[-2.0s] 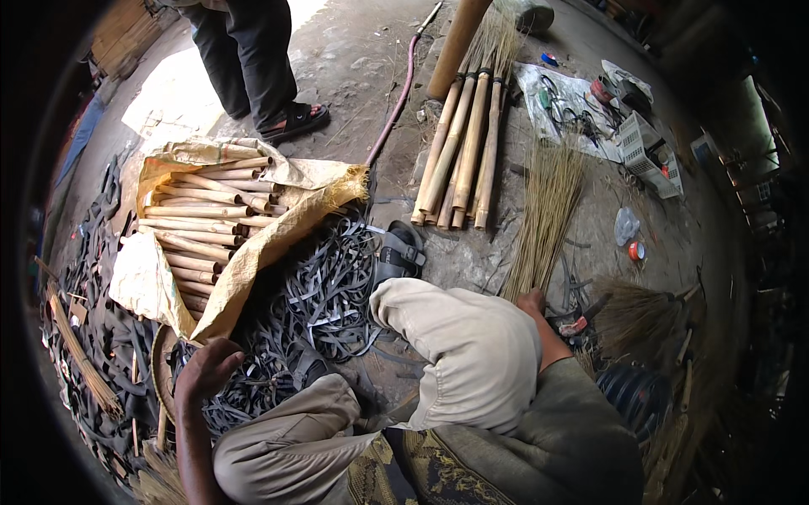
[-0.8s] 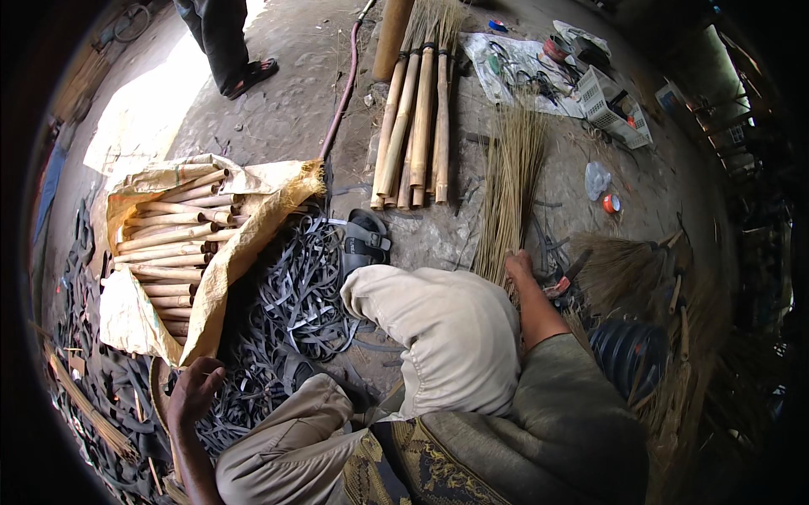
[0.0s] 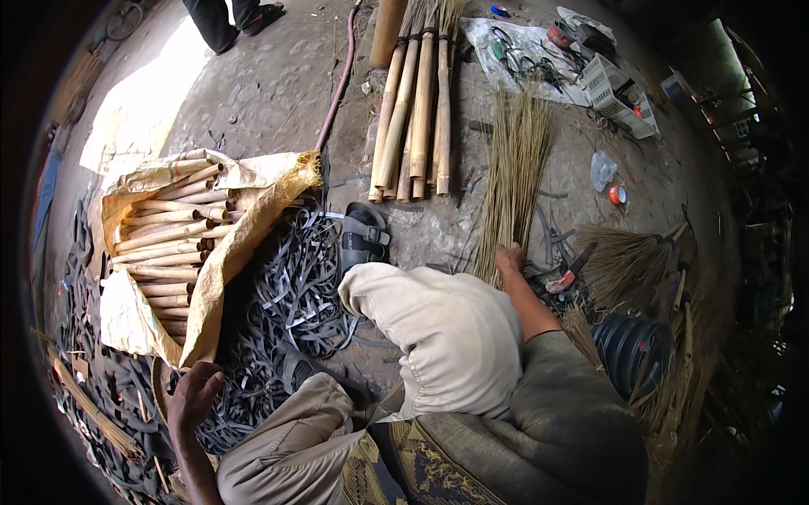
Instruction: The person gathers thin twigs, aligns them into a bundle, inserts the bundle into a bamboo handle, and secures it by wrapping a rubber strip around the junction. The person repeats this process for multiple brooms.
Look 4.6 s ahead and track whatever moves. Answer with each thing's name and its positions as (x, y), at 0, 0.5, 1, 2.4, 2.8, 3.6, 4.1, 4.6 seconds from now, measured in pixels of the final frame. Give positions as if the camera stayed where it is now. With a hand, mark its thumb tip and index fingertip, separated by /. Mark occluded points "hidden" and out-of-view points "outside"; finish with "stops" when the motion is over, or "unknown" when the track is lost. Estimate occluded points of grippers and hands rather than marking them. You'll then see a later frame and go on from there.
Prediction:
bundle of thin twigs: (521, 189) (532, 181) (568, 167) (588, 128) (685, 156) outside (664, 101) (531, 71)
left hand: (220, 377)/(217, 373) (221, 375)/(218, 369) (223, 373)/(221, 364) (409, 279)/(390, 272) (422, 285)/(397, 273) (450, 216)/(433, 218) (488, 214)/(476, 181) (470, 227)/(463, 211)
right hand: (501, 244)/(510, 245) (529, 239)/(531, 244) (552, 237)/(556, 241) (578, 221)/(575, 226) (618, 217)/(604, 213) (485, 250)/(480, 149) (515, 151)/(493, 140) (445, 165)/(432, 166)

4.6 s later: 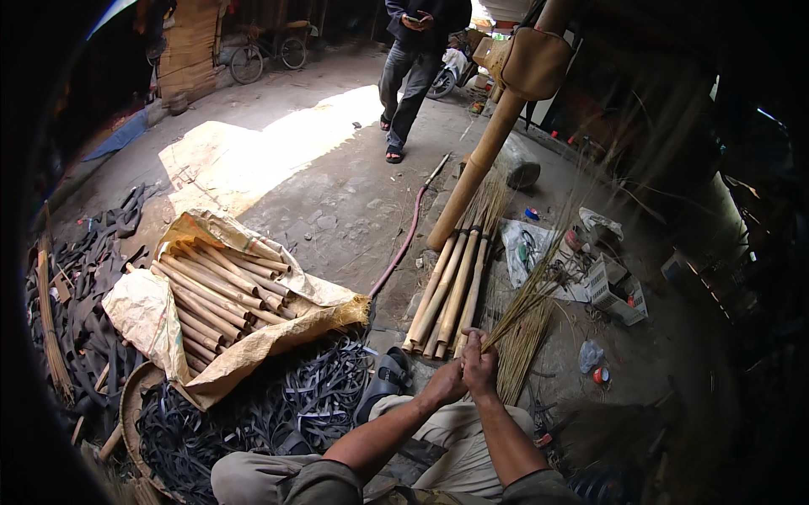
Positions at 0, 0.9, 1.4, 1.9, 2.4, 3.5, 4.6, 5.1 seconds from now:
bundle of thin twigs: (537, 278) (238, 271) (209, 313) (220, 306) (237, 269) (231, 291) (227, 277) (230, 275)
left hand: (477, 377)/(473, 367) (340, 302)/(357, 338) (268, 296)/(294, 333) (320, 303)/(348, 335) (331, 309)/(354, 344) (352, 312)/(363, 347) (331, 310)/(359, 346) (322, 311)/(350, 348)
right hand: (472, 331)/(463, 331) (403, 362)/(405, 352) (450, 318)/(411, 302) (383, 357)/(388, 328) (381, 365)/(386, 350) (393, 354)/(408, 353) (395, 358)/(404, 346) (389, 374)/(395, 358)

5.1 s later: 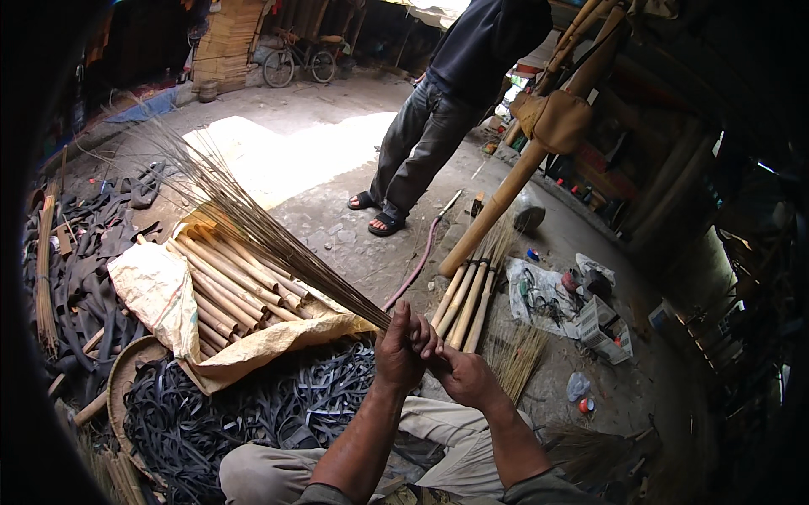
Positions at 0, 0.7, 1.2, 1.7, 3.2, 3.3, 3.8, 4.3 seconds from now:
bundle of thin twigs: (297, 259) (276, 285) (287, 255) (284, 246) (287, 263) (294, 256) (295, 243) (299, 244)
left hand: (390, 300)/(409, 334) (363, 293)/(386, 325) (394, 297)/(411, 333) (380, 293)/(394, 326) (394, 297)/(406, 332) (411, 302)/(418, 335) stops
right hand: (428, 366)/(432, 353) (438, 352)/(443, 318) (432, 344)/(437, 335) (432, 356)/(436, 344) (427, 360)/(433, 337) (429, 352)/(437, 342) stops

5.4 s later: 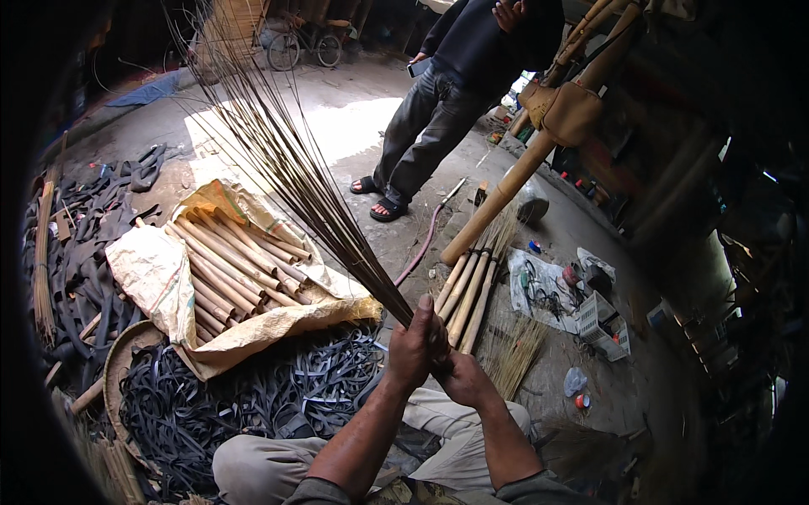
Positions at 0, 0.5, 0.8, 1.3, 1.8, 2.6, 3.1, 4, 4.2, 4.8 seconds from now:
bundle of thin twigs: (326, 217) (329, 222) (324, 215) (325, 223) (320, 218) (379, 198) (467, 219) (460, 205) (455, 201) (443, 207)
left hand: (420, 296)/(426, 336) (417, 295)/(426, 332) (424, 299)/(429, 337) (420, 298)/(423, 336) (415, 297)/(424, 334) (444, 285)/(448, 311) (222, 176)/(250, 192) (257, 301)/(245, 307) (254, 301)/(244, 316) (232, 338)/(228, 339)
right hand: (428, 360)/(430, 352) (429, 354)/(431, 350) (429, 355)/(430, 349) (430, 354)/(430, 349) (429, 354)/(429, 348) (434, 349)/(431, 348) (461, 347)/(452, 350) (464, 313)/(463, 321) (465, 317)/(464, 326) (458, 319)/(453, 327)

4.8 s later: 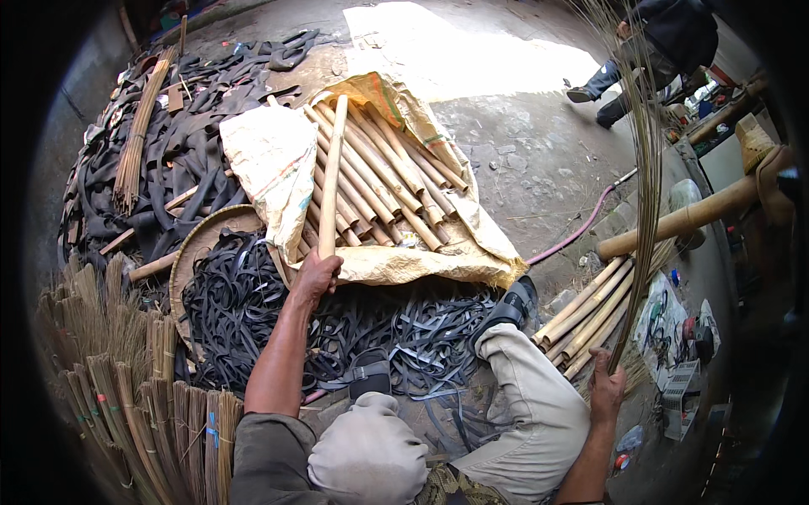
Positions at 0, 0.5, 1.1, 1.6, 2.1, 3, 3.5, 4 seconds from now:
bundle of thin twigs: (647, 215) (707, 284) (316, 224) (240, 319) (229, 336) (399, 363) (373, 393) (376, 396)
bamboo handle: (331, 181) (447, 344) (417, 333) (440, 329) (437, 332) (490, 322) (482, 326) (481, 325)
left hand: (343, 260)/(337, 258) (333, 400)/(330, 387) (290, 321)/(326, 304) (344, 302)/(356, 291) (357, 317)/(344, 282) (401, 382)/(392, 378) (411, 389)/(407, 392) (409, 394)/(400, 387)
right hand: (602, 351)/(591, 354) (614, 386)/(599, 376) (418, 343)/(422, 328) (369, 315)/(365, 300) (356, 323)/(358, 310) (428, 358)/(441, 345) (414, 370)/(404, 371) (409, 358)/(409, 362)

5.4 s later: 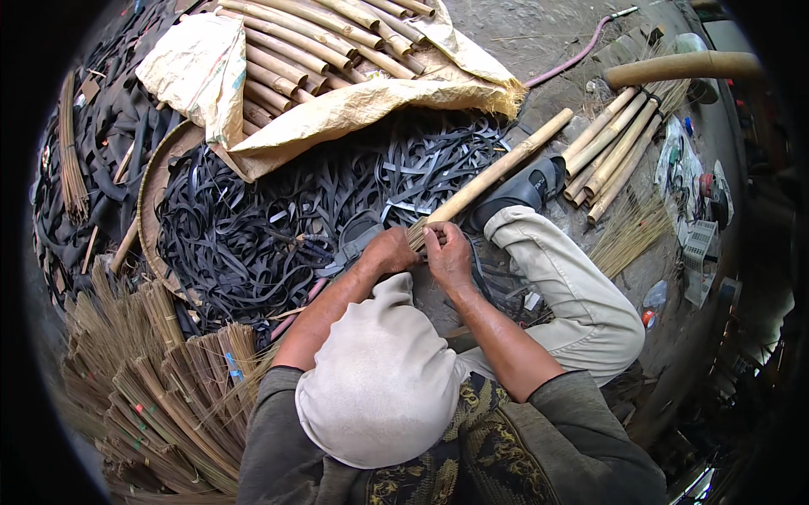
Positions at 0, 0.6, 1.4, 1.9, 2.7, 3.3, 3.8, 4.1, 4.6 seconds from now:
bundle of thin twigs: (386, 268) (380, 266) (379, 268) (381, 264) (275, 351) (293, 336) (298, 329) (296, 327) (287, 319)
bamboo handle: (498, 169) (495, 172) (495, 171) (496, 169) (488, 175) (474, 181) (491, 173) (484, 174) (481, 176)
black rubber strip: hidden hidden hidden hidden hidden (276, 216) (272, 222) (286, 214) (468, 254)
left hand: (419, 260)/(407, 248) (415, 260)/(401, 249) (415, 263)/(399, 254) (416, 260)/(401, 249) (414, 256)/(407, 251) (414, 248)/(409, 229) (409, 252)/(407, 244) (408, 243)/(404, 235) (398, 245)/(396, 238)
right hand: (427, 230)/(429, 229) (437, 228)/(418, 236) (449, 218)/(409, 221) (435, 219)/(405, 224) (417, 234)/(416, 229) (295, 223)/(290, 215) (276, 215)/(271, 219) (327, 219)/(307, 211) (706, 359)/(719, 307)

